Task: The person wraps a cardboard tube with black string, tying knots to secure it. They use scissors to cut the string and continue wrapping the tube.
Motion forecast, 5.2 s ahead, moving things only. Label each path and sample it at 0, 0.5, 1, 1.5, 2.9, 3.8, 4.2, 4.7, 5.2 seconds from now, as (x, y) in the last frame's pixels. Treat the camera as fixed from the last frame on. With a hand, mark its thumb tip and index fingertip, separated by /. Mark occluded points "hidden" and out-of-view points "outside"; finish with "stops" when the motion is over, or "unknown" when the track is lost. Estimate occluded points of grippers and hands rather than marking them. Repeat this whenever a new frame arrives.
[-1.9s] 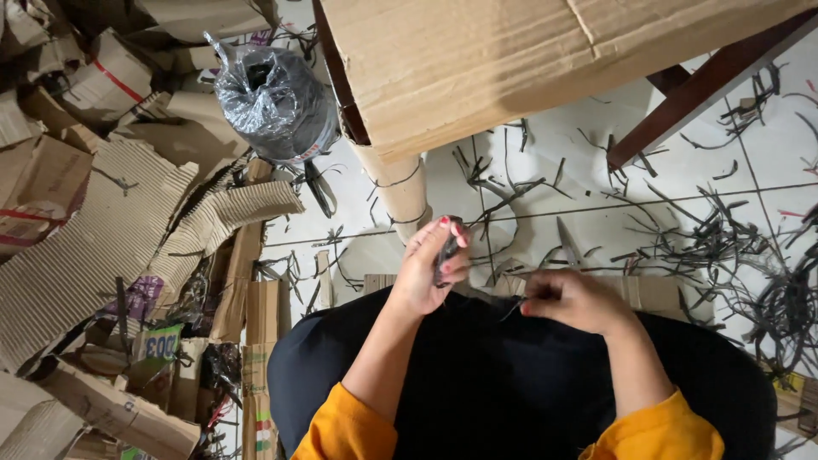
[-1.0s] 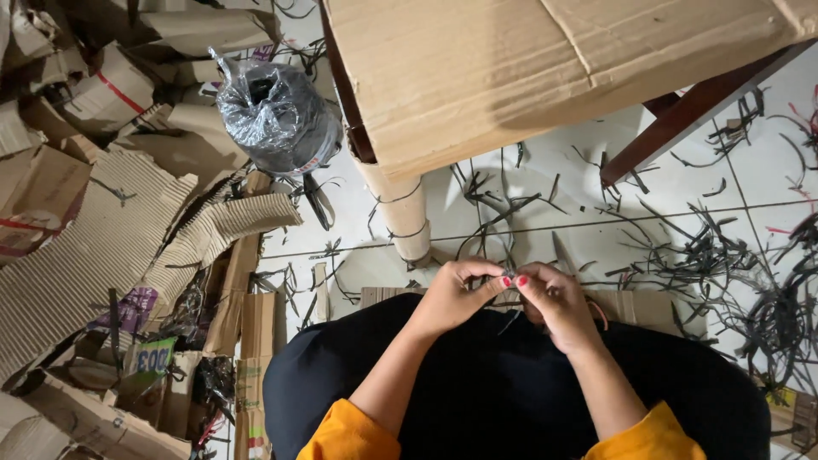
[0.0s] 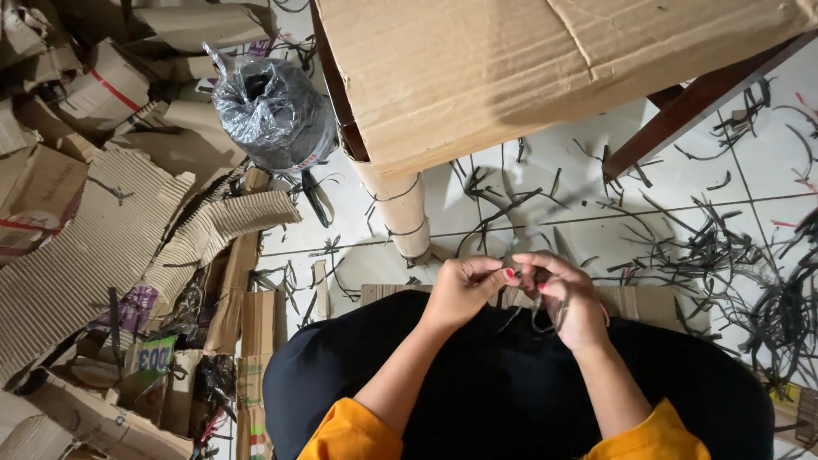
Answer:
black string piece: (518, 273) (518, 282) (491, 282) (509, 284) (520, 283) (522, 288) (520, 287) (523, 287) (514, 276)
left hand: (516, 269)/(515, 265) (507, 268)/(514, 270) (481, 289)/(473, 297) (506, 279)/(504, 272) (527, 290)/(519, 281) (524, 288)/(518, 278) (520, 284)/(518, 276) (523, 290)/(522, 281) (502, 266)/(503, 260)
right hand: (540, 283)/(517, 258) (553, 284)/(531, 264) (492, 294)/(495, 284) (502, 277)/(510, 297) (529, 283)/(523, 271) (529, 290)/(529, 282) (530, 289)/(529, 279) stops

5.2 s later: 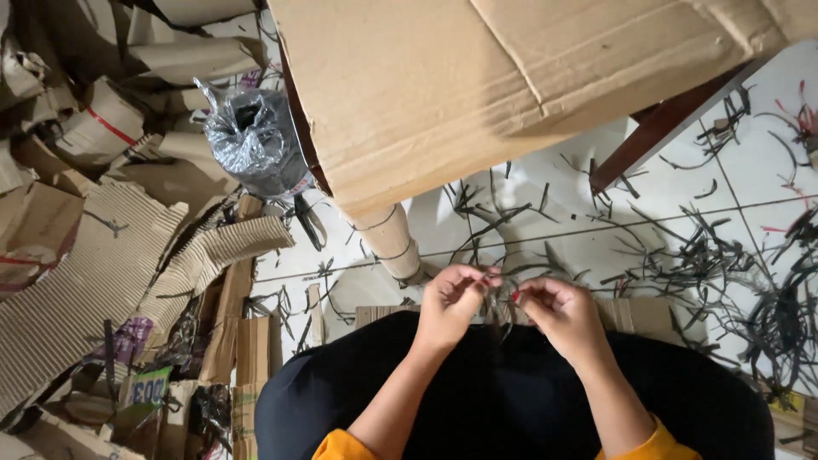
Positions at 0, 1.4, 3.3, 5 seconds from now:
black string piece: (501, 291) (502, 320) hidden outside
long cardboard strip with green and red print: (256, 396) (256, 396) (256, 396) (552, 336)
left hand: (487, 282)/(488, 277) (482, 309)/(479, 324) (185, 391)/(186, 381) (329, 409)/(350, 377)
right hand: (522, 299)/(517, 293) (532, 280)/(540, 292) (322, 419)/(312, 388) (437, 374)/(454, 320)

